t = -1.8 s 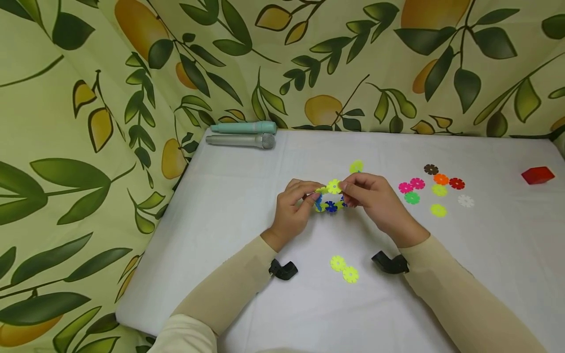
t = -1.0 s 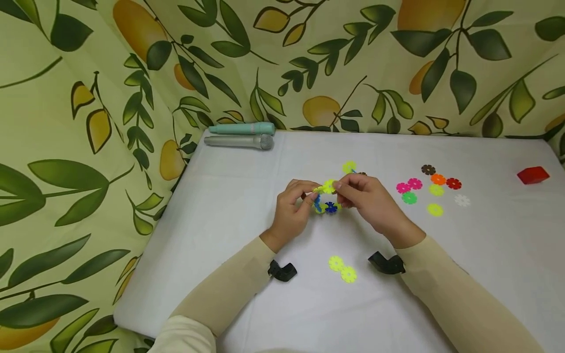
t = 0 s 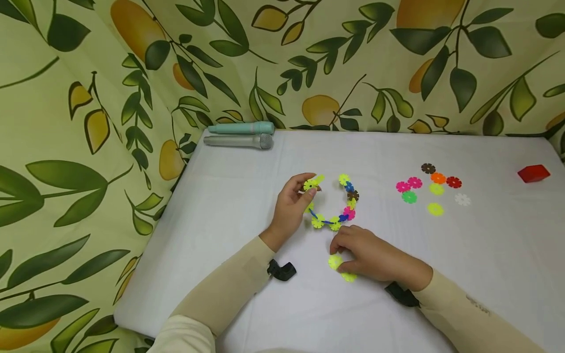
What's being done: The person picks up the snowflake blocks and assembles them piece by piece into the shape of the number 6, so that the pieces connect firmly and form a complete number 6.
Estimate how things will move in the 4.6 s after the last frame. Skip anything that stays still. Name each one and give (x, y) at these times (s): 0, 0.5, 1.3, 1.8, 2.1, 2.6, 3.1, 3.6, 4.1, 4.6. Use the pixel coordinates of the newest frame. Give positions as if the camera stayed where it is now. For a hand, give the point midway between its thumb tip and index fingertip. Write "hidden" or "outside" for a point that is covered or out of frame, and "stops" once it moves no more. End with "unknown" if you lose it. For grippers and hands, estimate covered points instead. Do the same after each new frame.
yellow snowflake block: (318, 180) (316, 181) (328, 193) (331, 196) (331, 198) (331, 199) (332, 202) (312, 188) hidden hidden
yellow snowflake block: (335, 262) (336, 253) (345, 194) (344, 194) (342, 195) (342, 197) (342, 199) (321, 183) (316, 182) (316, 183)
left hand: (317, 183) (318, 182) (333, 194) (335, 197) (336, 199) (336, 201) (338, 203) (323, 188) (317, 185) (316, 186)
right hand: (338, 267) (340, 258) (359, 199) (355, 198) (353, 198) (352, 199) (352, 202) (352, 218) (356, 275) (356, 280)

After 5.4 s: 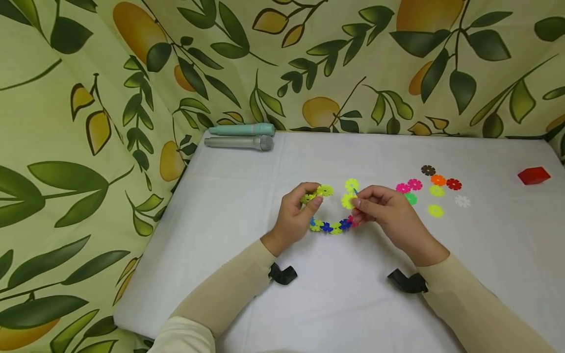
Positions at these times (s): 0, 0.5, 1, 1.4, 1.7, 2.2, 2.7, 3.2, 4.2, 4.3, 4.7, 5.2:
multicolored snowflake block assembly: (333, 210) (333, 210) (335, 210) (335, 211) (336, 213) (338, 213) (336, 216) (337, 219) (337, 219) (337, 219) (334, 213) (322, 220)
yellow snowflake block: (348, 201) (343, 191) (340, 193) (340, 194) (339, 191) (333, 189) (331, 192) (333, 198) (333, 201) (333, 201) (336, 190) (330, 199)
right hand: (357, 204) (352, 193) (351, 194) (350, 196) (349, 194) (371, 176) (356, 193) (353, 197) (348, 197) (347, 197) (354, 192) (383, 186)

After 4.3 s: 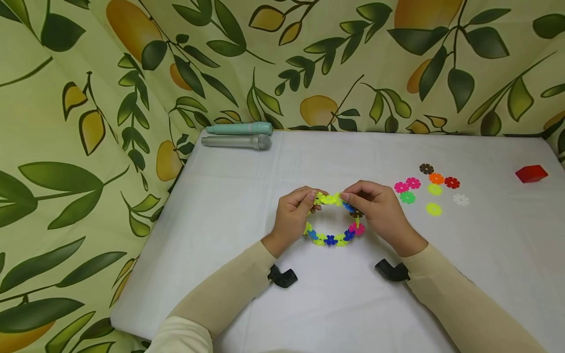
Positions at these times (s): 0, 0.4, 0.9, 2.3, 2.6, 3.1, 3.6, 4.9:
multicolored snowflake block assembly: (335, 219) (333, 213) (321, 219) (320, 220) (320, 220) (322, 225) (316, 233) (317, 234)
yellow snowflake block: (321, 198) (324, 187) (320, 194) (321, 195) (322, 196) (326, 200) (329, 210) (330, 211)
yellow snowflake block: (433, 209) (433, 209) (433, 209) (433, 209) (435, 208) (389, 205) (351, 212) (341, 214)
left hand: (325, 195) (324, 190) (317, 196) (322, 196) (323, 197) (327, 202) (332, 212) (335, 213)
right hand: (345, 197) (353, 191) (382, 185) (442, 210) (442, 206) (402, 205) (359, 213) (348, 217)

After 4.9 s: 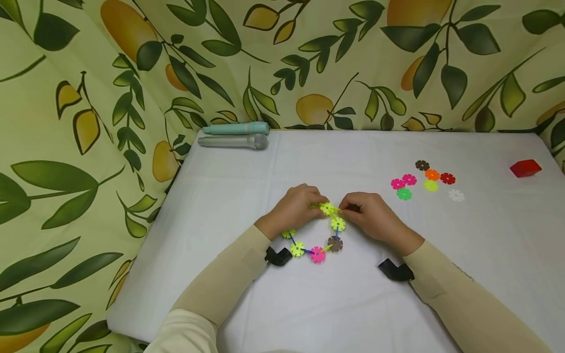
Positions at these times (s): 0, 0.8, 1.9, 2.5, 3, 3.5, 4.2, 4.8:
multicolored snowflake block assembly: (314, 232) (313, 231) (313, 231) (313, 230) (316, 228) (318, 226) (322, 229) (335, 230)
white snowflake block: (456, 195) hidden (442, 195) (365, 204) (349, 204) (347, 201) (345, 199) (325, 195)
right hand: (344, 215) (439, 172) (455, 193) (377, 204) (359, 206) (356, 202) (359, 197) (450, 163)

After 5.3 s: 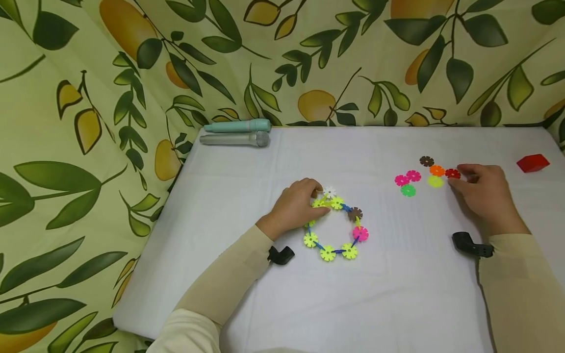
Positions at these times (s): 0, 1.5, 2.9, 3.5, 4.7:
multicolored snowflake block assembly: (335, 227) (317, 233) stops
white snowflake block: (329, 192) (343, 207) (343, 208) (344, 209) (332, 198)
red snowflake block: (453, 174) (357, 206) (357, 206) (355, 208) (340, 192)
left hand: (329, 202) (338, 212) (338, 214) (339, 215) (333, 201)
right hand: (464, 173) (366, 212) (365, 211) (362, 213) (405, 173)

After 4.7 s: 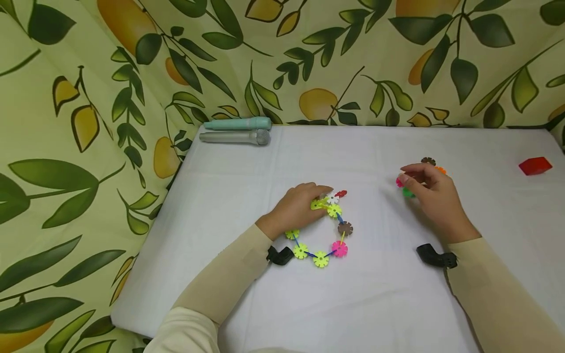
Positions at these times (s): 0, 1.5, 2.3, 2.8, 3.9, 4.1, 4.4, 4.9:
white snowflake block: (333, 198) (330, 199) (341, 204) (342, 205) stops
red snowflake block: (341, 193) (338, 194) (350, 199) (352, 200) stops
green snowflake block: (407, 192) (397, 196) (365, 197) (362, 199) (365, 204) stops
left hand: (333, 202) (331, 202) (340, 208) (343, 209) stops
right hand: (407, 174) (404, 197) (375, 200) (372, 204) (376, 207) stops

